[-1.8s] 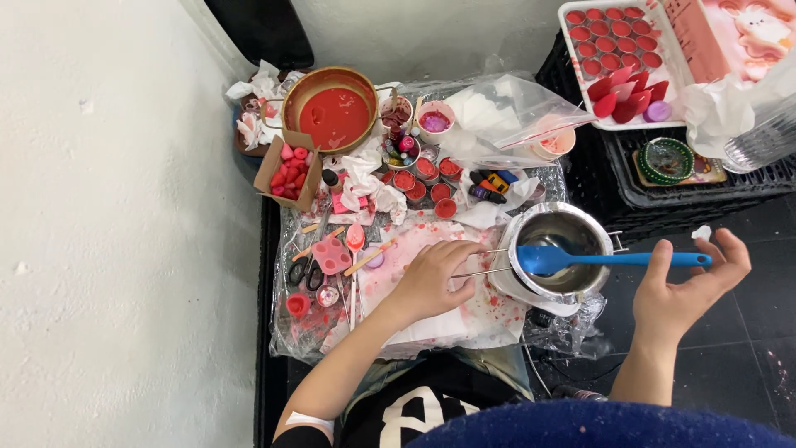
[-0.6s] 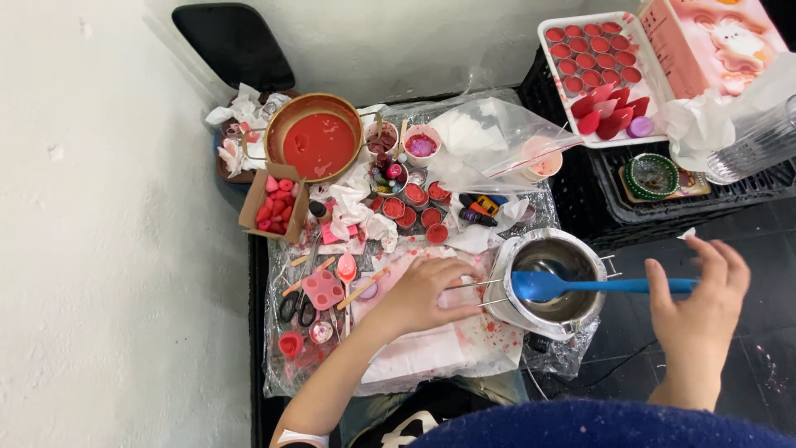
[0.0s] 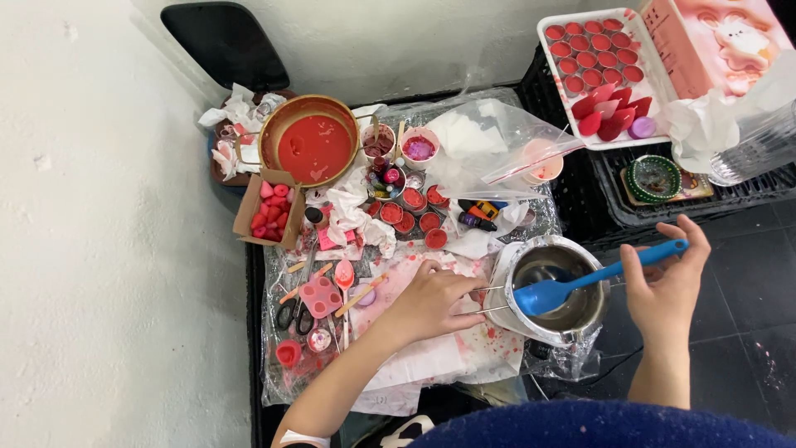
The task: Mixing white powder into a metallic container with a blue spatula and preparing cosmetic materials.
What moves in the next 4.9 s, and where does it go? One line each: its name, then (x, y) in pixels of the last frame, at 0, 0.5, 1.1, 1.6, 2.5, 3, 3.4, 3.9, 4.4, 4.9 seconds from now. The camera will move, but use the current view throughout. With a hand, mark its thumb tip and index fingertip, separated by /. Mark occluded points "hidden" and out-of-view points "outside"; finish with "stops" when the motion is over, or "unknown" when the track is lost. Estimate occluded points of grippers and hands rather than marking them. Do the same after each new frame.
clear zip bag of white powder: (494, 143) (494, 143) (494, 143) (485, 140) (484, 72) (380, 240) (322, 300) (282, 304) (273, 320) (273, 321)
long pink-stained spoon: (346, 309) (346, 309) (346, 309) (346, 309) (346, 309) (346, 309) (346, 309) (346, 309) (346, 309) (340, 326)
left hand: (480, 324)/(484, 286) (437, 264)/(437, 248) (434, 213)/(430, 211) (434, 180)/(427, 182) (355, 151)/(355, 140) (318, 259)/(362, 255) (258, 318)/(260, 292) (215, 361)/(220, 334) (204, 382)/(216, 349) (207, 378)/(218, 346)
right hand: (625, 250)/(680, 223) (610, 253)/(647, 234) (546, 246)/(542, 232) (512, 156)/(505, 144) (527, 11)/(514, 19) (382, 188)/(361, 210) (352, 314)/(306, 332) (369, 351)/(362, 341) (369, 313)/(362, 302) (365, 321)/(375, 319)

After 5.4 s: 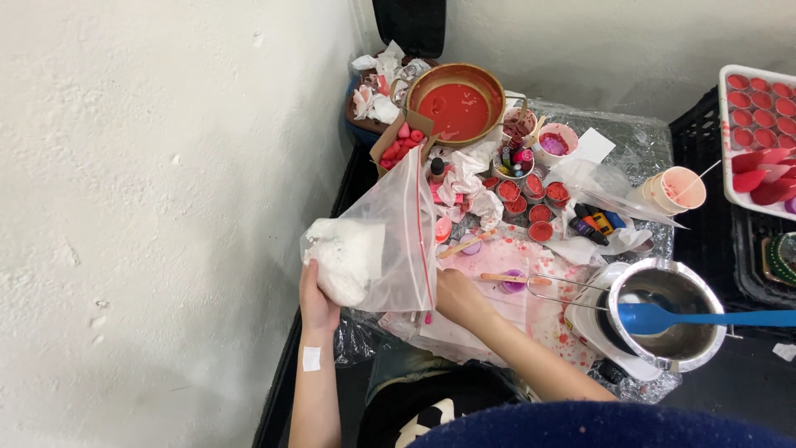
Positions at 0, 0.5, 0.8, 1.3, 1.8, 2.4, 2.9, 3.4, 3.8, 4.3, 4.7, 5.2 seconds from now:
clear zip bag of white powder: (373, 246) (367, 243) (370, 238) (392, 240) (417, 241) (463, 245) (475, 249) (507, 268) (552, 260) (616, 264) (600, 247) (595, 248)
long pink-stained spoon: (434, 264) (438, 254) (455, 251) (586, 280) (568, 263) (538, 259) (549, 271) (570, 277) (612, 279) (746, 317) (784, 339) outside
left hand: (312, 261)/(322, 244) (318, 260)/(322, 245) (317, 256)/(323, 241) (324, 255)/(330, 240) (336, 262)/(337, 246) (382, 268)/(386, 246) (391, 255)/(398, 225) (454, 309)/(453, 235) (503, 298)/(496, 211) (548, 277)/(560, 193) (540, 259)/(549, 190) (538, 254)/(544, 194)
right hand: (437, 293)/(430, 287) (440, 267)/(432, 256) (463, 264)/(456, 253) (671, 310)/(631, 295) (626, 269)/(599, 264) (572, 265)/(571, 253) (592, 278)/(586, 269) (607, 277)/(599, 271) (647, 280)/(639, 276) (784, 341)/(781, 339) outside outside

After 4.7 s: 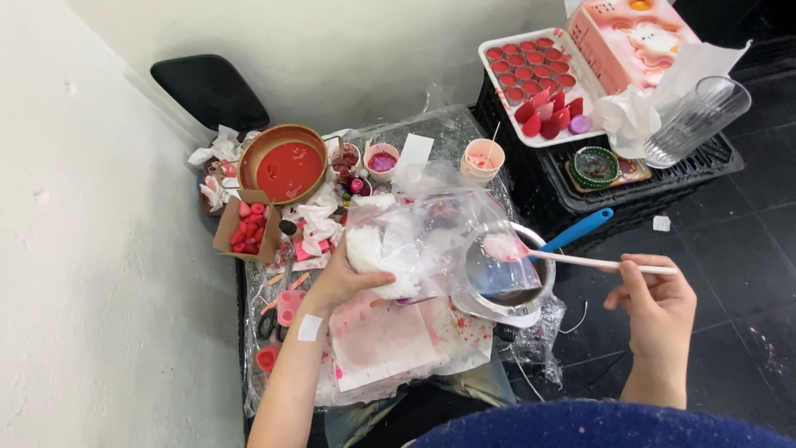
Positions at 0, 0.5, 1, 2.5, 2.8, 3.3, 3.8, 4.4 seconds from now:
long pink-stained spoon: (576, 260) (598, 265) (607, 269) (557, 259) (580, 260) (554, 243) (597, 257) (521, 236)
left hand: (391, 280)/(376, 215) (394, 274)/(380, 217) (398, 281)/(381, 209) (395, 292)/(384, 223) (389, 288)/(375, 218) (397, 283)/(387, 218) (396, 278)/(383, 216) (408, 282)/(398, 224)
right hand: (627, 263)/(626, 259) (648, 266)/(646, 266) (651, 279)/(651, 278) (614, 257)/(605, 266) (648, 259)/(634, 273) (618, 245)/(601, 241) (661, 255)/(647, 267) (578, 239)/(554, 232)

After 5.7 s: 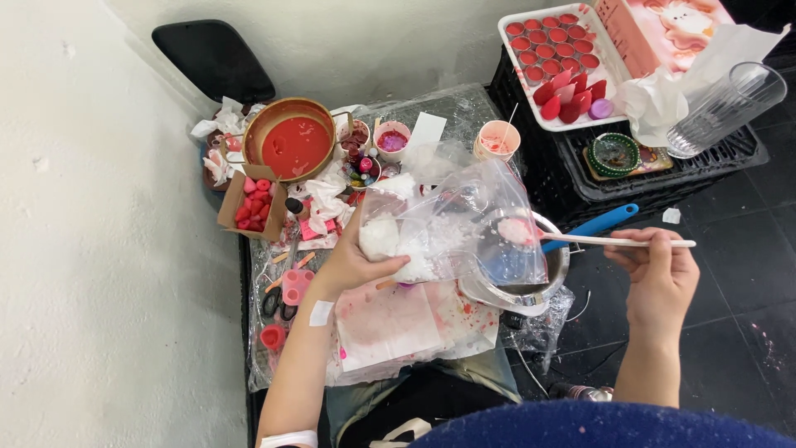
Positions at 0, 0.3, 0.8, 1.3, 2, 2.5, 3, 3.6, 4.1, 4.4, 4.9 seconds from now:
clear zip bag of white powder: (450, 227) (441, 227) (419, 227) (389, 230) (329, 239) (350, 266) (370, 267) (386, 251) (385, 242) (393, 246) (396, 252)
long pink-stained spoon: (595, 240) (619, 245) (608, 258) (611, 256) (594, 261) (545, 237) (526, 239) (446, 248) (453, 248) (448, 249) (448, 263)
left hand: (403, 262)/(386, 194) (394, 264)/(378, 194) (372, 261)/(345, 197) (347, 270)/(325, 221) (277, 282)/(256, 245) (295, 307)/(284, 270) (318, 313)/(304, 270) (357, 311)/(328, 273) (331, 286)/(308, 260) (338, 293)/(314, 266) (339, 292)/(321, 263)
right hand: (664, 231)/(637, 239) (689, 239)/(659, 248) (668, 268)/(650, 262) (671, 276)/(652, 269) (662, 266)/(640, 265) (624, 236)/(600, 241) (607, 225)/(575, 233) (467, 255)/(474, 249) (503, 247)/(494, 249) (500, 250)/(492, 250) (503, 257)/(489, 265)

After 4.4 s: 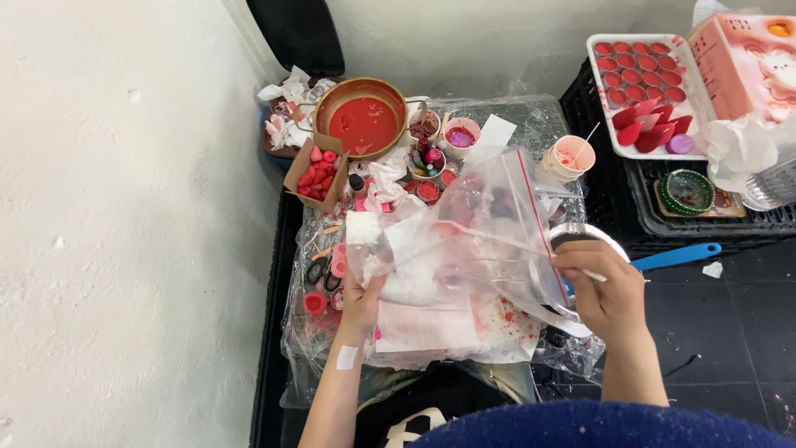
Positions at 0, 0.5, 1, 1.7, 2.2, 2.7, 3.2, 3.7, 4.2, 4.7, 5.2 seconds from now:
blue spatula: (641, 264) (641, 264) (641, 264) (641, 264) (641, 264) (641, 264) (641, 264) (599, 265) (610, 277) (635, 278) (634, 269)
clear zip bag of white powder: (450, 236) (452, 243) (456, 233) (544, 84) (538, 104) (529, 108) (536, 103) stops
long pink-stained spoon: (516, 248) (510, 262) (524, 240) (632, 44) (571, 99) (561, 103) (561, 114) stops
steel melting pot with wire handle: (581, 273) (581, 273) (581, 273) (581, 273) (581, 273) (581, 273) (581, 273) (559, 277) (565, 269) (561, 264) (559, 268)
left hand: (382, 273)/(363, 242) (385, 271)/(372, 240) (393, 268)/(378, 237) (460, 118)/(433, 91) (496, 92)/(493, 70) (493, 110)/(487, 83) (528, 180)/(528, 146) (501, 292)/(506, 264) (505, 299)/(501, 262) (505, 300)/(503, 268) (504, 305)/(500, 273)
right hand: (570, 259)/(563, 257) (569, 267)/(552, 272) (538, 252)/(551, 234) (639, 55)/(667, 37) (576, 96)/(595, 93) (573, 96)/(597, 81) (638, 139)/(671, 110) (656, 244)/(650, 242) (641, 290)/(626, 283) (668, 269)/(643, 285) (652, 251)/(628, 272)

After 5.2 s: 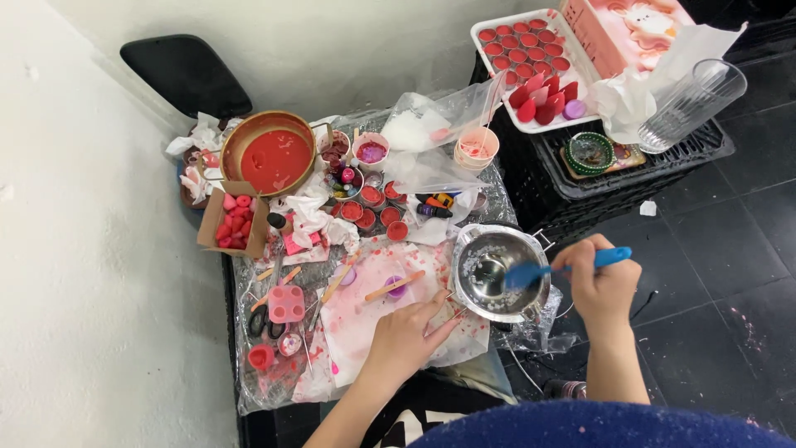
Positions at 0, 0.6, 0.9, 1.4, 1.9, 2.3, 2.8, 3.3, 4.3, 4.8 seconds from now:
blue spatula: (560, 266) (521, 267) (525, 253) (540, 278) (541, 266) (543, 275) (524, 272) (552, 279) (537, 279) (521, 271)
right hand: (575, 241)/(559, 265) (533, 287)/(520, 271) (531, 270)/(525, 256) (544, 268)/(545, 273) (569, 249)/(563, 254) (548, 266)/(548, 265) (535, 270)/(528, 268) (553, 266)/(555, 265) (547, 263)/(542, 270) (525, 272)/(520, 262)

